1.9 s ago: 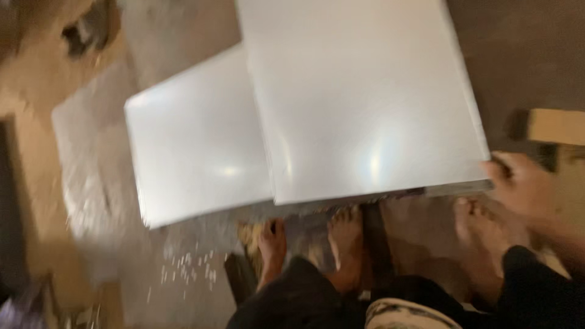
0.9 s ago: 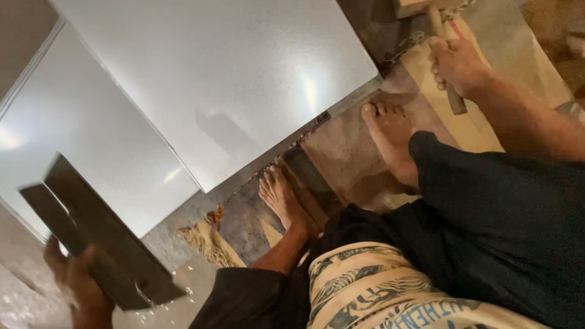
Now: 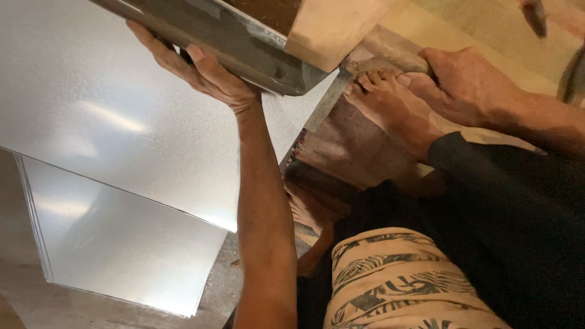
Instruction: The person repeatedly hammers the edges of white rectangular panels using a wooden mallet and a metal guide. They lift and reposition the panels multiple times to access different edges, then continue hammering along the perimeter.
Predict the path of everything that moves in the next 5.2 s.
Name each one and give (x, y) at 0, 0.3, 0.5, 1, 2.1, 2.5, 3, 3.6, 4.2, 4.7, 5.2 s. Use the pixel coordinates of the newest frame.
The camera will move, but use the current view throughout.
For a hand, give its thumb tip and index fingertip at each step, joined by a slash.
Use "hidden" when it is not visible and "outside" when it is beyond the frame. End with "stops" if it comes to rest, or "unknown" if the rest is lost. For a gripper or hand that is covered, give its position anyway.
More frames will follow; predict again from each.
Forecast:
dark angle-iron guide: (206, 38) (210, 44) (212, 42) (213, 40) outside outside outside outside outside outside outside
wooden mallet: (352, 32) (365, 48) (404, 88) (384, 8) outside outside outside outside outside (392, 49) outside
left hand: (193, 57)/(140, 37) (194, 60)/(151, 35) (195, 64)/(153, 37) (197, 61)/(152, 29) (204, 41)/outside (199, 30)/outside (193, 26)/outside (187, 24)/outside (194, 28)/outside stops
right hand: (410, 77)/(429, 73) (415, 83)/(441, 64) (433, 84)/(460, 64) (437, 60)/(460, 59) outside outside outside outside outside (427, 28)/(461, 9) (456, 47)/(483, 25)

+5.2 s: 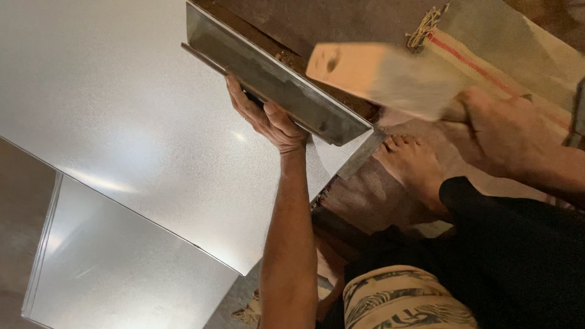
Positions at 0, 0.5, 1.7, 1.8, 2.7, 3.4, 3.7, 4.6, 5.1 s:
dark angle-iron guide: (272, 82) (275, 81) (284, 98) (286, 99) (282, 99) (288, 102) (292, 100) (280, 101) (278, 94)
wooden mallet: (398, 84) (427, 14) stops
left hand: (266, 106)/(232, 76) (267, 104)/(233, 75) (265, 110)/(233, 83) (266, 112)/(233, 84) (259, 113)/(221, 83) (266, 114)/(230, 87) (265, 110)/(231, 84) (259, 116)/(221, 85) (258, 113)/(219, 84)
right hand: (441, 136)/(458, 124) (415, 131)/(422, 114) (379, 165)/(368, 148) (381, 165)/(369, 148) (379, 161)/(373, 150) (381, 164)/(376, 154) (389, 163)/(383, 153) (396, 167)/(380, 149) (398, 168)/(382, 150)

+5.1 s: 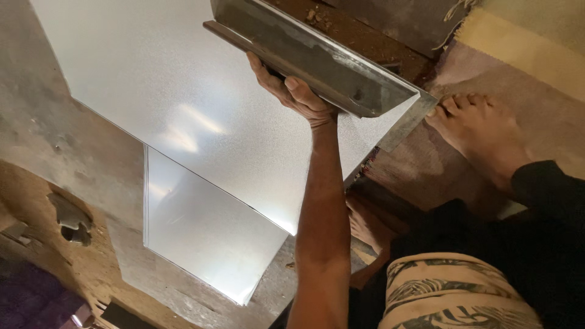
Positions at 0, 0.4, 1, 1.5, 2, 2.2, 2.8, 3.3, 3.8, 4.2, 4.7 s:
dark angle-iron guide: (309, 59) (311, 64) (307, 54) (303, 46) (291, 38) (286, 41) (252, 27) outside outside outside outside
left hand: (288, 84)/(250, 56) (287, 86)/(251, 58) (288, 81)/(252, 53) (288, 74)/(252, 45) (298, 55)/(249, 44) (297, 63)/(244, 49) (311, 73)/(261, 66) outside outside outside outside
right hand: (459, 130)/(439, 110) (458, 131)/(436, 110) (456, 128)/(440, 111) (444, 124)/(436, 103) outside outside (388, 54)/(413, 15) (404, 2)/(426, 2) (309, 7)/outside (309, 4)/outside outside

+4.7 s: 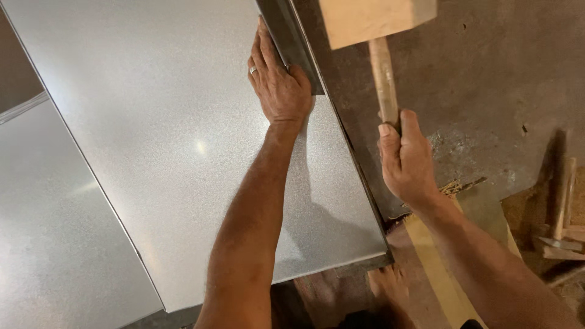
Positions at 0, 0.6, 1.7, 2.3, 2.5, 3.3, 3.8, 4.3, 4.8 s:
dark angle-iron guide: (291, 37) (279, 10) outside outside outside (280, 8) (291, 25) (289, 26) outside
wooden mallet: (378, 37) outside outside outside outside outside outside (358, 22) outside
left hand: (288, 70)/(263, 25) (292, 69)/(260, 18) (297, 63)/(260, 14) (297, 57)/(261, 11) (298, 60)/(261, 13) (296, 60)/(262, 14) (294, 54)/(264, 16) (294, 57)/(261, 19) (273, 47)/(236, 5)
right hand: (378, 127)/(379, 129) (357, 56)/(362, 65) outside outside outside (371, 53)/(382, 54) (391, 104)/(400, 102) (388, 106)/(390, 110) (316, 62)/(342, 61)

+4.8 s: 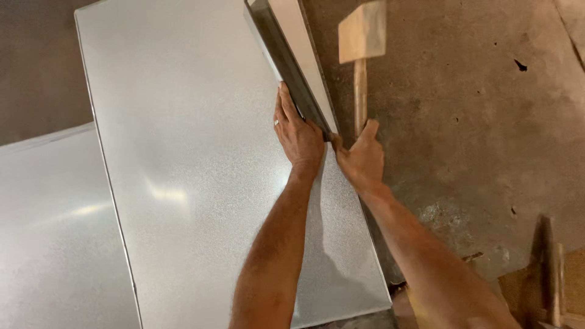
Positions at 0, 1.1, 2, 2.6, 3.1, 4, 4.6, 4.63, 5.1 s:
dark angle-iron guide: (286, 66) outside outside outside outside outside (287, 5) (287, 5) (287, 26)
wooden mallet: (361, 55) (334, 82) outside outside hidden hidden outside outside (314, 10)
left hand: (302, 114)/(280, 82) (317, 53)/(269, 24) (313, 49)/(275, 21) (313, 50)/(275, 25) (313, 50)/(275, 23) (312, 52)/(275, 24) (311, 53)/(274, 27) (311, 53)/(274, 26) (283, 48)/(267, 19)
right hand: (338, 131)/(359, 133) (333, 142)/(337, 152) outside/(330, 11) outside outside outside (358, 23)/(361, 24) (360, 25)/(363, 26) (355, 63)/(345, 81)

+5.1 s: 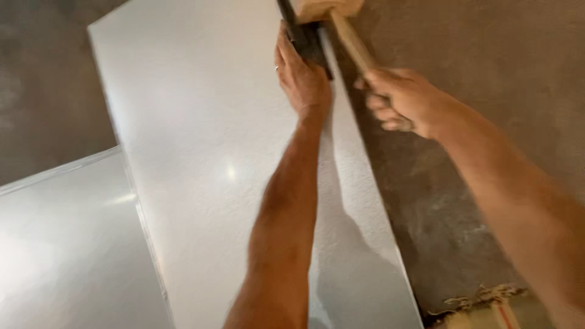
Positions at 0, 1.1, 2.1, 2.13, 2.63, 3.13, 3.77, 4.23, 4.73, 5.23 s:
white rectangular metal sheet: (233, 137) (233, 137) (261, 139) (259, 138) (255, 212) (337, 151) (246, 197) (234, 196) (251, 203) (251, 203)
dark angle-iron guide: (306, 32) outside outside outside outside outside hidden hidden outside outside
wooden mallet: (336, 16) hidden hidden hidden hidden hidden (499, 301) stops
left hand: (304, 52)/(284, 21) outside (203, 321)/(187, 321) (208, 320)/(194, 320) (287, 314)/(289, 320) (241, 267)/(248, 263) outside outside outside outside
right hand: (389, 68)/(377, 89) (435, 319)/(438, 291) outside outside (279, 325)/(284, 312) (426, 291)/(422, 278) (417, 283)/(419, 256) (408, 273)/(409, 251) unknown

